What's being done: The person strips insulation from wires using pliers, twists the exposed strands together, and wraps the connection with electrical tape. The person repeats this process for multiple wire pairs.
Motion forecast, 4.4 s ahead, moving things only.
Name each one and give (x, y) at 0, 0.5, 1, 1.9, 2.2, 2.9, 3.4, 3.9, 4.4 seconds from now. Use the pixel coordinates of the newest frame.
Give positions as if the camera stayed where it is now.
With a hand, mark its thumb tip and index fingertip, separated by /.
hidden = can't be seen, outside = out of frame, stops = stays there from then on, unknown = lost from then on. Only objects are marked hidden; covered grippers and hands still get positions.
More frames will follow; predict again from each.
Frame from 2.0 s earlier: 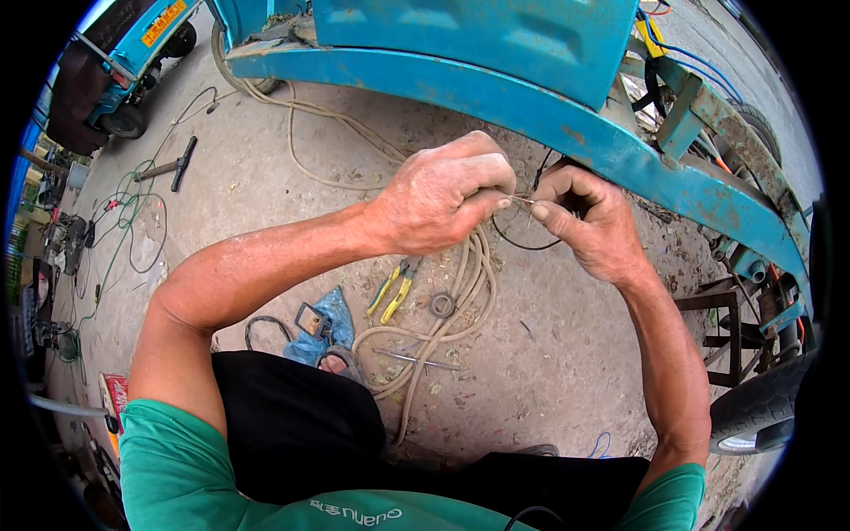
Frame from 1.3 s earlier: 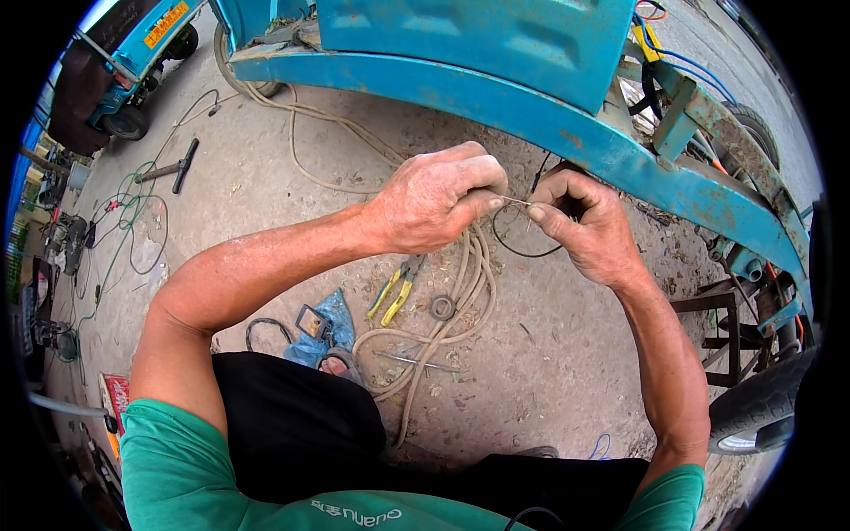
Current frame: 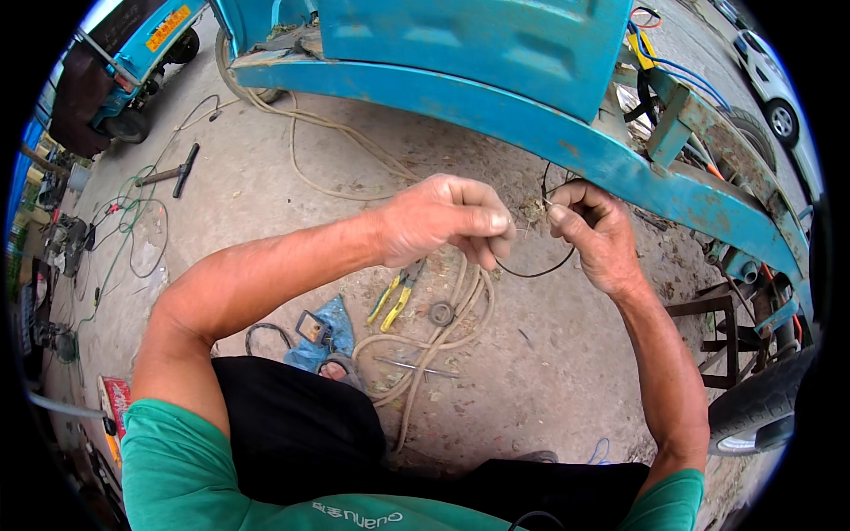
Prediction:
thin black electrical wire: (562, 263) (583, 263) (596, 264) (574, 252) (579, 250) (570, 245) (565, 253) (580, 248) (582, 249)
left hand: (502, 215)/(509, 230) (558, 191)/(549, 200) (538, 174)/(531, 177) (553, 210)/(545, 224) (541, 195)/(531, 193) (561, 210)/(551, 220) (557, 189)/(550, 194) (554, 205)/(544, 202) (555, 210)/(544, 206)
right hand: (554, 209)/(553, 210) (601, 209)/(593, 212) (603, 213)/(594, 219) (570, 201)/(561, 202) (573, 195)/(571, 201) (572, 191)/(568, 188) (569, 192)/(569, 193) (564, 201)/(566, 198) (563, 206)/(565, 203)

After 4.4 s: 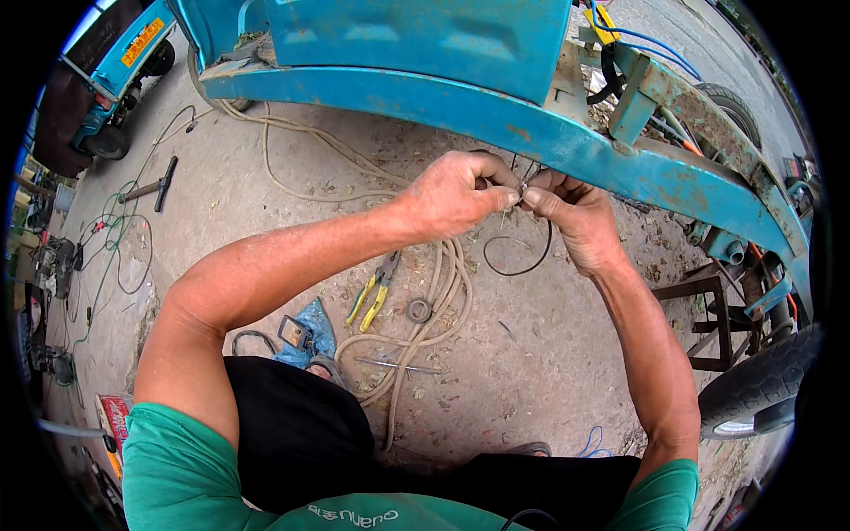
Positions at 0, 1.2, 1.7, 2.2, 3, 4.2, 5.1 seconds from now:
thin black electrical wire: (550, 238) (545, 241) (543, 241) (542, 239) (548, 239) (547, 241) (534, 222)
left hand: (518, 199)/(509, 196) (510, 197)/(510, 191) (507, 195)/(507, 190) (509, 193)/(506, 193) (507, 186)/(506, 180) (505, 189)/(494, 187) (511, 177)/(505, 174)
right hand: (527, 194)/(530, 192) (525, 192)/(526, 181) (524, 188)/(524, 183) (525, 186)/(527, 184) (519, 195)/(523, 194) (531, 208)/(537, 202) (533, 163)/(535, 155)

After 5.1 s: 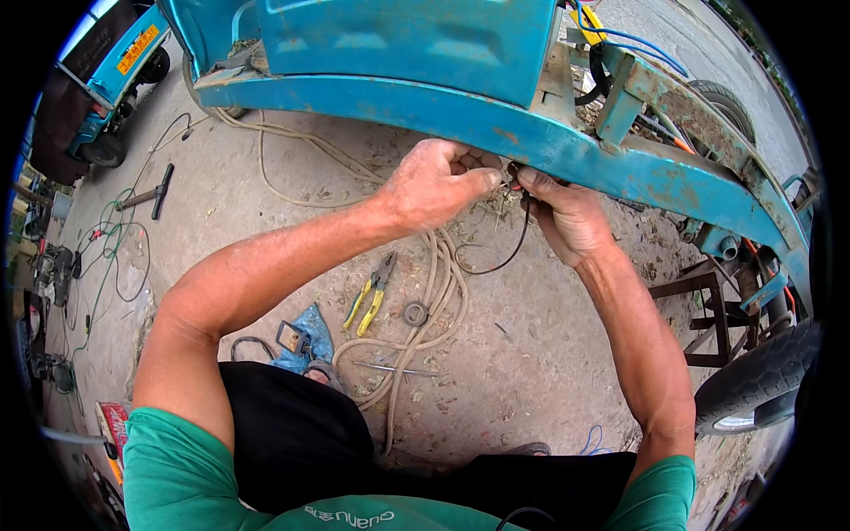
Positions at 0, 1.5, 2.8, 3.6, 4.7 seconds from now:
left hand: (502, 180)/(497, 177) (498, 182)/(493, 168) (501, 191)/(494, 192) (500, 187)/(491, 194) (495, 172)/(498, 187)
right hand: (524, 166)/(527, 157) (517, 171)/(516, 159) (509, 189)/(511, 191) (507, 187)/(515, 189) (508, 182)/(507, 185)

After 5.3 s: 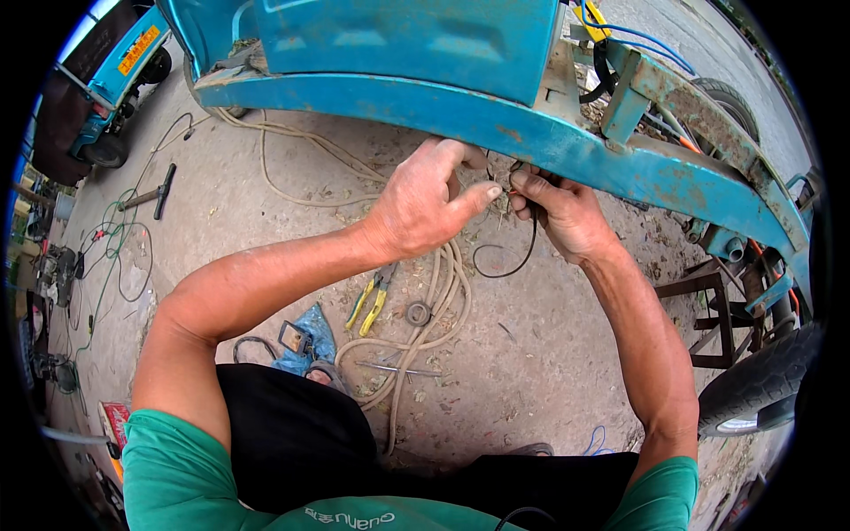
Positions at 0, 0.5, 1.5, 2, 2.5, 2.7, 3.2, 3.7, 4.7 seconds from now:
left hand: (490, 197)/(473, 165) (495, 191)/(501, 160) (486, 152)/(488, 183) (508, 189)/(498, 170) (484, 163)/(491, 187) (468, 152)/(479, 186) (493, 204)/(491, 159) (494, 182)/(494, 171) (501, 197)/(480, 156)

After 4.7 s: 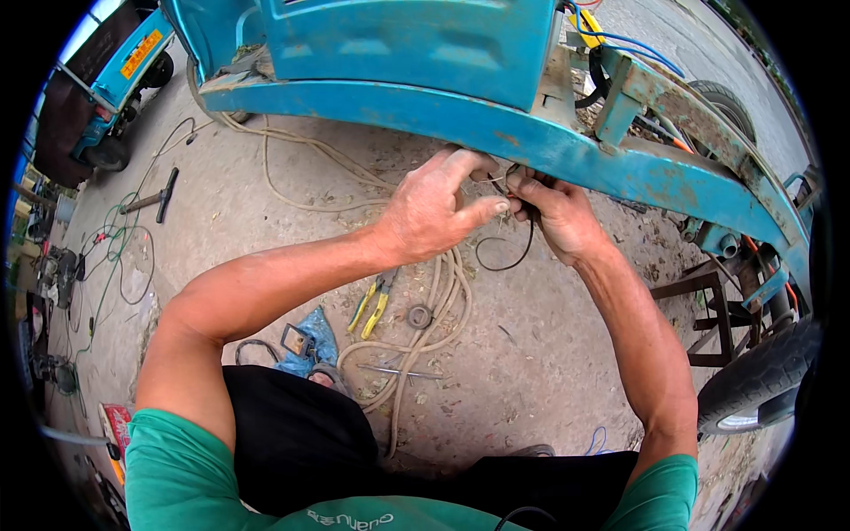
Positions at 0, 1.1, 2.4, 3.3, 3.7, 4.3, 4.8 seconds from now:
left hand: (499, 200)/(480, 161) (490, 169)/(491, 191) (495, 183)/(494, 173) (481, 165)/(476, 189) (492, 202)/(489, 178) (493, 176)/(485, 189) (481, 163)/(474, 187)

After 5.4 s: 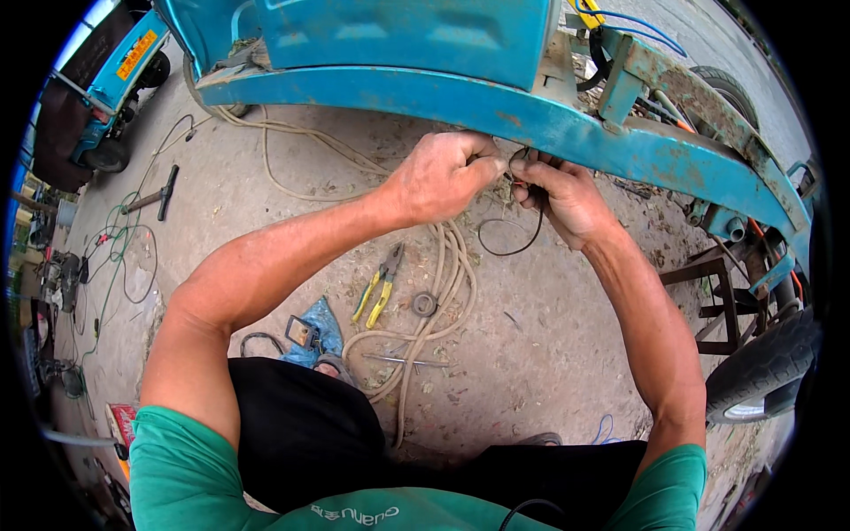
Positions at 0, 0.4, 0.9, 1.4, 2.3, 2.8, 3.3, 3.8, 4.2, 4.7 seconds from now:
left hand: (502, 165)/(489, 172) (493, 143)/(486, 174) (499, 174)/(497, 161) (505, 162)/(494, 185) (510, 172)/(502, 172) (514, 164)/(511, 175) (518, 161)/(513, 174) (495, 140)/(493, 165) (517, 180)/(513, 169) (520, 157)/(514, 170)
right hand: (516, 163)/(520, 170) (515, 163)/(516, 171) (515, 165)/(516, 175) (521, 172)/(524, 182) (524, 176)/(526, 182) (528, 179)/(526, 184) (529, 181)/(530, 189) stops

